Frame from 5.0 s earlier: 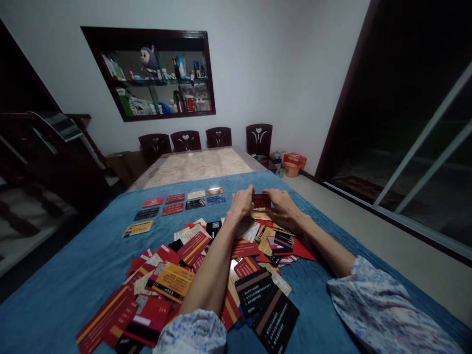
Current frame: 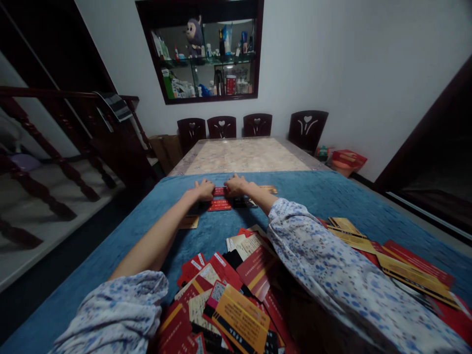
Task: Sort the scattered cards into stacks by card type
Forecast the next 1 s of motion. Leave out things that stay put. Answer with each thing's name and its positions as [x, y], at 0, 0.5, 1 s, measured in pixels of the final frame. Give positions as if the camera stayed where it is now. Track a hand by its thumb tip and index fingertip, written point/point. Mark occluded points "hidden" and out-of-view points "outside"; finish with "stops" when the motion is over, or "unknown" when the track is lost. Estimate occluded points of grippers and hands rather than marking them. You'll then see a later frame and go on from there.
left hand: [208, 198]/[214, 194] [209, 201]/[215, 195] [216, 212]/[226, 202]
right hand: [228, 196]/[227, 190] [234, 194]/[231, 187] [254, 202]/[249, 199]

